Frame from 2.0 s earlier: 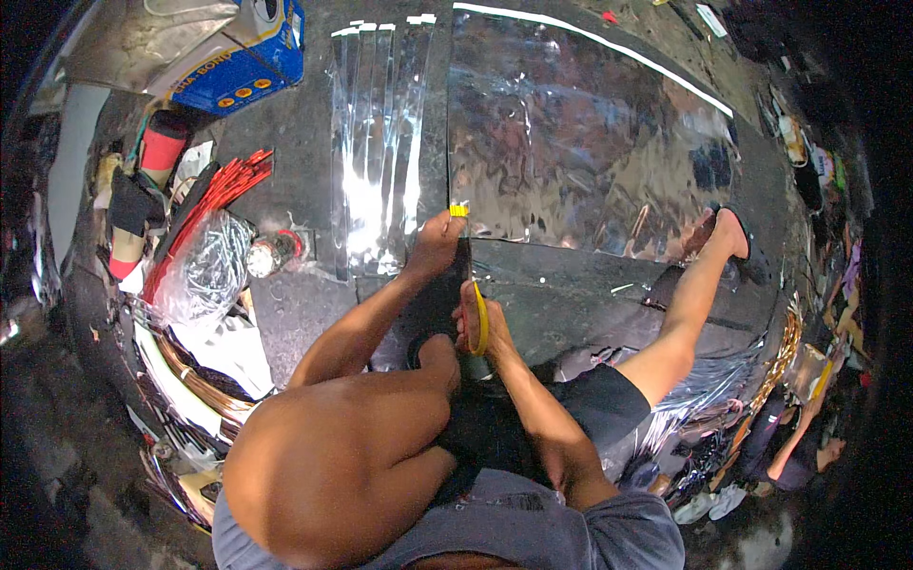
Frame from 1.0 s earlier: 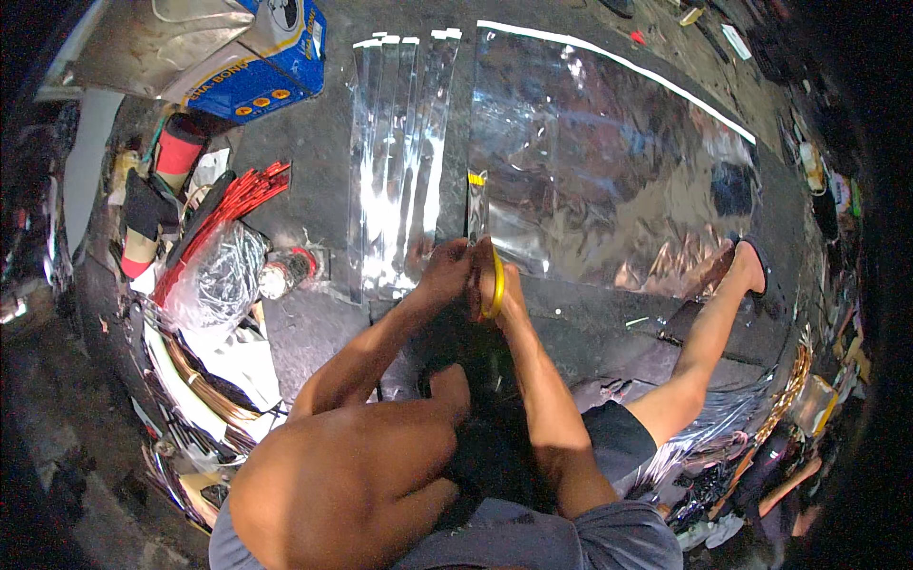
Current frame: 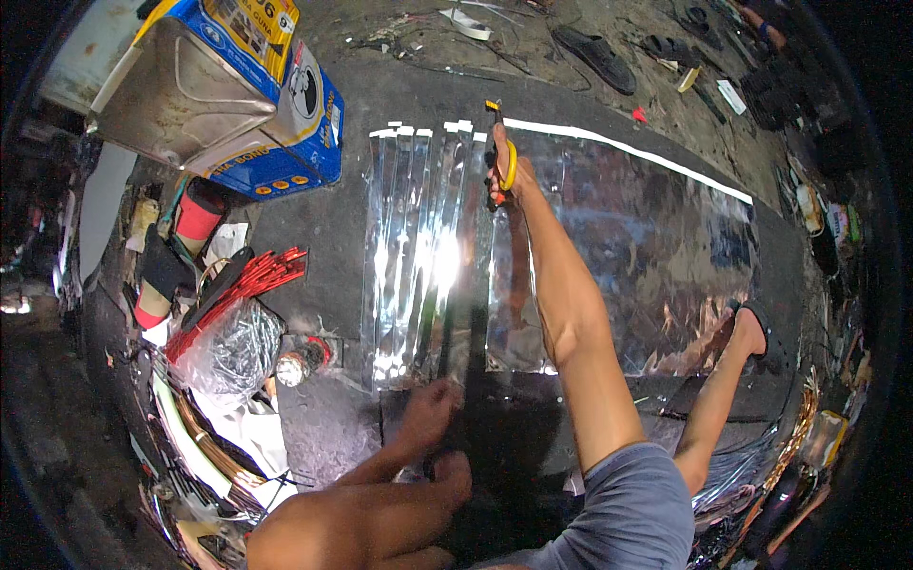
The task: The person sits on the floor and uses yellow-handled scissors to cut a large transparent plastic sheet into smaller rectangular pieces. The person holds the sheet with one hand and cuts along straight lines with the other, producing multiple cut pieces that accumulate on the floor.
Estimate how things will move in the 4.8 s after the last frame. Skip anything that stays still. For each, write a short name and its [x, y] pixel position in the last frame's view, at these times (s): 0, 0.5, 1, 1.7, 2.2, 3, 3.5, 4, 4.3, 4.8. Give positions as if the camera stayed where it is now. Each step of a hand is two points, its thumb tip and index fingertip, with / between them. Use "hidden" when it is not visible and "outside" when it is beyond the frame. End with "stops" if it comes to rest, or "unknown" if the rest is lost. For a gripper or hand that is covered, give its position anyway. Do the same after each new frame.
yellow and red handled scissors: [499, 148] [542, 371] [503, 426] [501, 406] [505, 383] [509, 203] [510, 147] [566, 319] [537, 450] [522, 432]
left hand: [457, 381]/[447, 383] [490, 339]/[478, 327] [497, 335]/[494, 340] [498, 357]/[491, 359] [501, 360]/[497, 369] [503, 382]/[498, 392] [475, 398]/[474, 408] [496, 362]/[489, 339] [509, 343]/[505, 346] [510, 340]/[503, 343]
right hand: [503, 126]/[496, 170] [557, 368]/[532, 404] [500, 429]/[486, 453] [492, 421]/[489, 438] [507, 390]/[494, 417] [515, 193]/[502, 218] [508, 135]/[501, 180] [583, 308]/[550, 348] [558, 444]/[522, 476] [527, 432]/[504, 461]

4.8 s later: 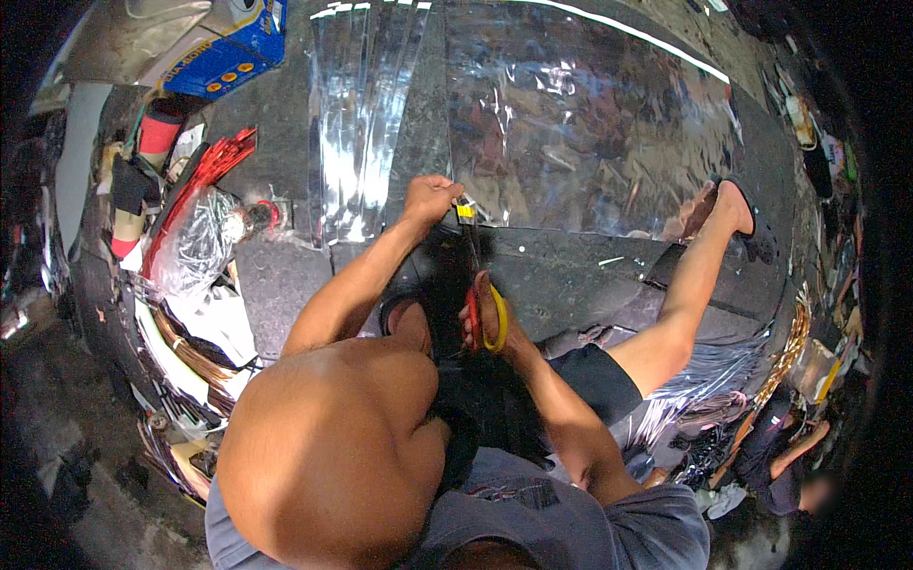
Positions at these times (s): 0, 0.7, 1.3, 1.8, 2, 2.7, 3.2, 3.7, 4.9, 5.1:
yellow and red handled scissors: [479, 281] [476, 265] [472, 211] [462, 88] [465, 89] [458, 30] [515, 77] [508, 306] [496, 274] [493, 272]
large shiny plastic sheet: [588, 123] [589, 120] [590, 114] [586, 99] [588, 98] [593, 105] [593, 105] [597, 126] stops
narrow shiny plastic strip: hidden hidden hidden [451, 111] [450, 110] [449, 103] [415, 100] hidden hidden hidden
left hand: [463, 188]/[457, 192] [465, 210]/[457, 219] [465, 205]/[465, 218] [461, 206]/[467, 218] [463, 212]/[467, 220] [455, 235]/[455, 243] [409, 220]/[390, 189] [478, 194]/[474, 202] [483, 203]/[472, 217] [484, 214]/[479, 221]
right hand: [483, 277]/[465, 318] [465, 277]/[466, 297] [476, 212]/[468, 241] [455, 85]/[460, 111] [459, 81]/[460, 111] [455, 11]/[462, 39] [522, 64]/[507, 105] [525, 300]/[495, 342] [496, 276]/[486, 307] [487, 286]/[484, 304]

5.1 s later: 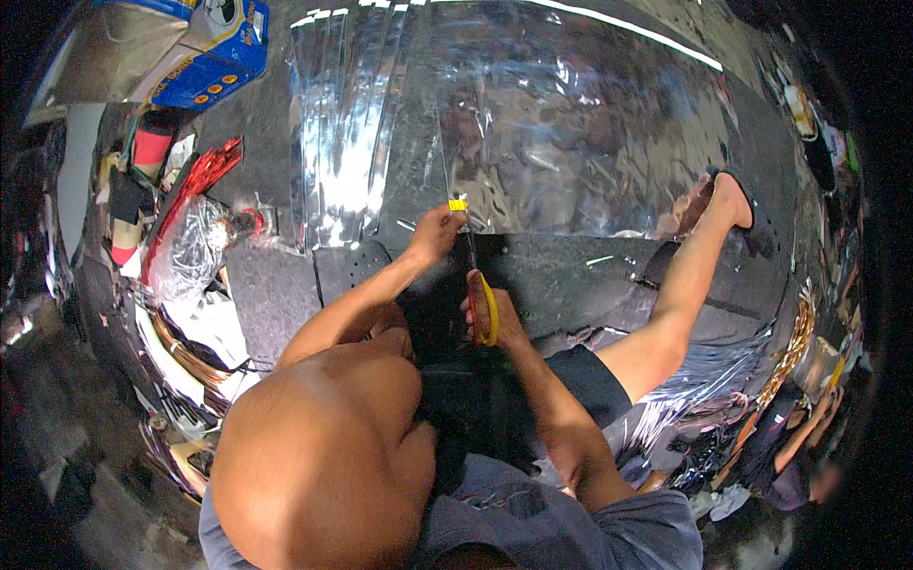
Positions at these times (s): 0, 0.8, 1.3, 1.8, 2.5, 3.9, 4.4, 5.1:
yellow and red handled scissors: [475, 274] [469, 235] [454, 112] [448, 27] [546, 145] [431, 282] [439, 260] [433, 247]
large shiny plastic sheet: [582, 118] [580, 117] [571, 97] [572, 78] [592, 116] [564, 115] stops
narrow shiny plastic strip: hidden hidden [449, 134] [433, 106] [401, 112] stops
left hand: [465, 215]/[461, 223] [461, 215]/[463, 223] [461, 217]/[461, 225] [434, 219]/[435, 236] [482, 232]/[475, 239] [430, 182]/[423, 193] [435, 199]/[427, 209] [430, 203]/[423, 213]
right hand: [469, 288]/[467, 306] [465, 243]/[468, 277] [450, 107]/[452, 139] [444, 3]/[443, 30] [575, 134]/[530, 173] [435, 282]/[418, 317] [433, 259]/[428, 296] [431, 246]/[428, 291]

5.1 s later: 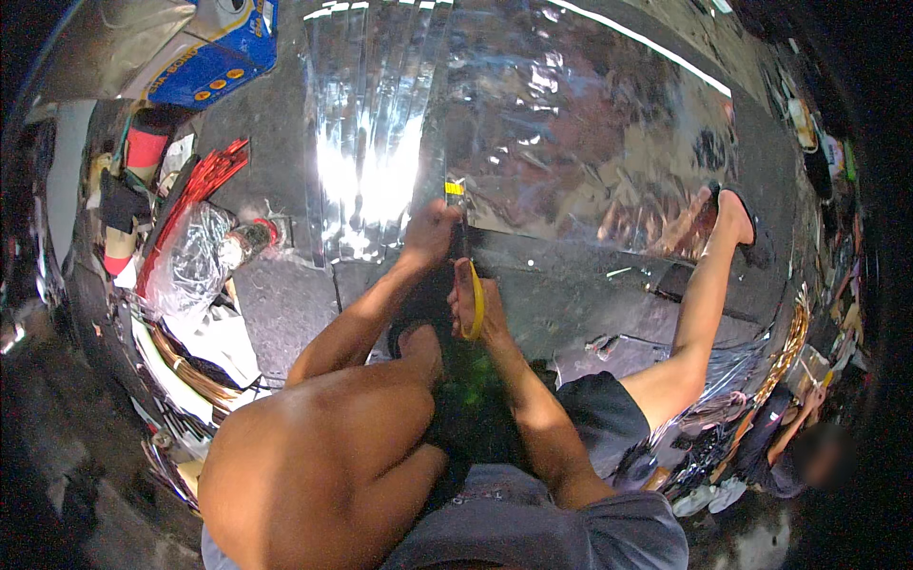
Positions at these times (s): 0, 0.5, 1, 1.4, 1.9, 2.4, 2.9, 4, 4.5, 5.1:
yellow and red handled scissors: [465, 262] [468, 180] [470, 56] [469, 19] [520, 74] [493, 324] [481, 288] [483, 271] [480, 219] [481, 50]
large shiny plastic sheet: [588, 131] [592, 120] [596, 110] [603, 112] [603, 112] [601, 141] [601, 134] [602, 135] [600, 129] [607, 105]
narrow shiny plastic strip: hidden hidden [451, 107] [447, 98] [418, 101] hidden hidden hidden hidden hidden
left hand: [455, 214]/[445, 223] [457, 204]/[454, 217] [453, 219]/[455, 231] [445, 236]/[442, 251] [417, 217]/[397, 194] [469, 201]/[466, 207] [468, 202]/[464, 208] [468, 218]/[459, 223] [469, 218]/[464, 224] [467, 238]/[463, 243]
right hand: [466, 262]/[457, 306] [466, 175]/[456, 212] [470, 37]/[468, 58] outside/[469, 32] [529, 53]/[502, 95] [514, 321]/[479, 355] [489, 285]/[467, 324] [482, 273]/[473, 311] [474, 226]/[467, 243] [482, 35]/[473, 62]

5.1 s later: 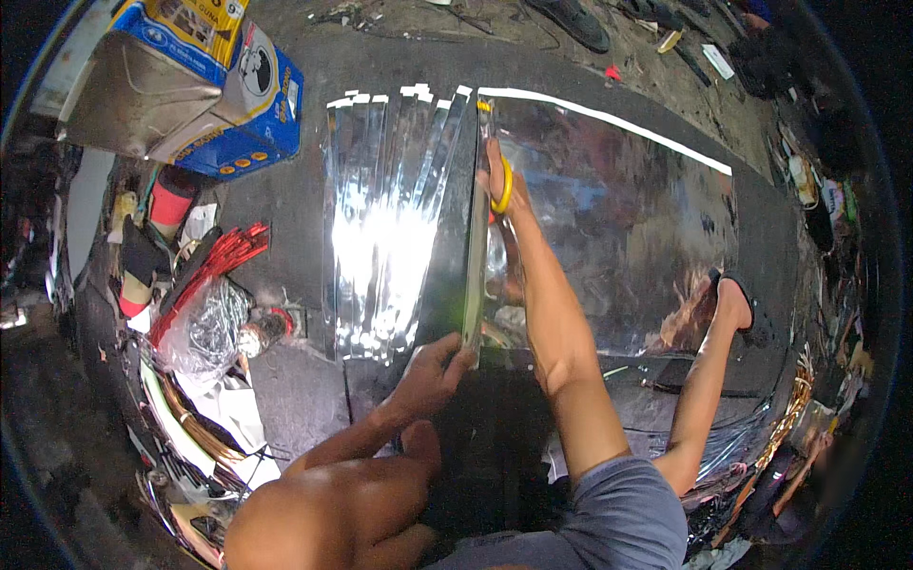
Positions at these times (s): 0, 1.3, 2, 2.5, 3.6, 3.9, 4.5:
yellow and red handled scissors: [494, 157] [507, 421] [489, 398] [498, 386] [499, 287] [504, 194] [508, 113]
narrow shiny plastic strip: hidden hidden hidden hidden hidden [496, 241] [478, 224]
left hand: [470, 353]/[466, 356] [487, 309]/[486, 314] [484, 306]/[479, 316] [497, 325]/[486, 331] [493, 334]/[494, 337] [495, 349]/[493, 350] [460, 360]/[458, 362]
right hand: [495, 144]/[486, 166] [519, 419]/[489, 449] [492, 400]/[476, 429] [498, 388]/[486, 417] [495, 294]/[490, 298] [493, 194]/[494, 189] [511, 90]/[494, 138]

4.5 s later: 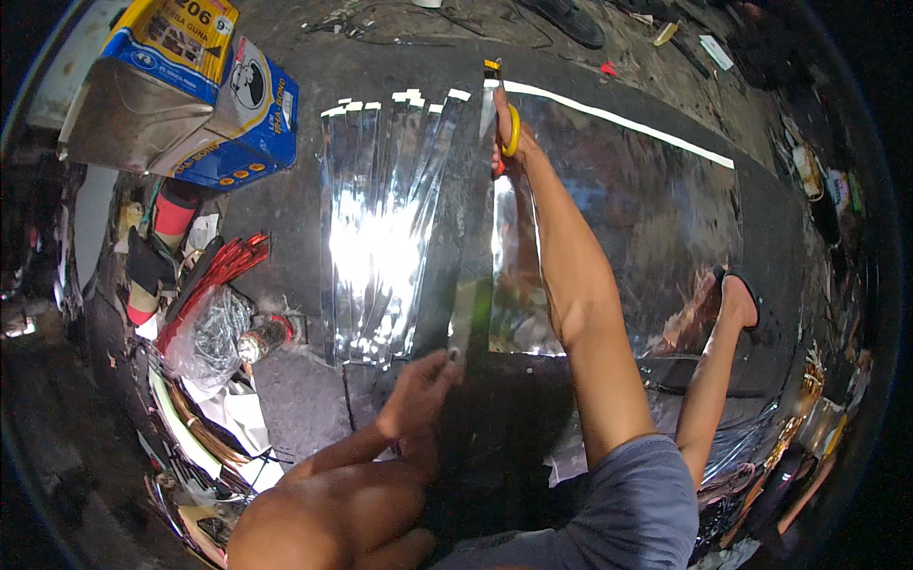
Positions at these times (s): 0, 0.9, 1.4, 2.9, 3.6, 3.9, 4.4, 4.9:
yellow and red handled scissors: [501, 114] [508, 428] [510, 391] [514, 168] [522, 130] [560, 280] [522, 423] [523, 393]
large shiny plastic sheet: [616, 228] [615, 249] [614, 244] [624, 232] [632, 236] [632, 236] [625, 254] [626, 251]
narrow shiny plastic strip: hidden hidden hidden [503, 242] [461, 222] hidden hidden hidden
left hand: [455, 365]/[454, 367] [496, 313]/[493, 318] [503, 318]/[491, 325] [504, 361]/[506, 362] [445, 343]/[433, 326] [508, 330]/[497, 309] [516, 313]/[508, 322] [516, 314]/[501, 323]
right hand: [502, 91]/[488, 140] [518, 430]/[493, 458] [508, 392]/[497, 420] [517, 157]/[504, 173] [529, 112]/[520, 158] [582, 271]/[550, 310] [530, 423]/[508, 453] [520, 395]/[510, 422]

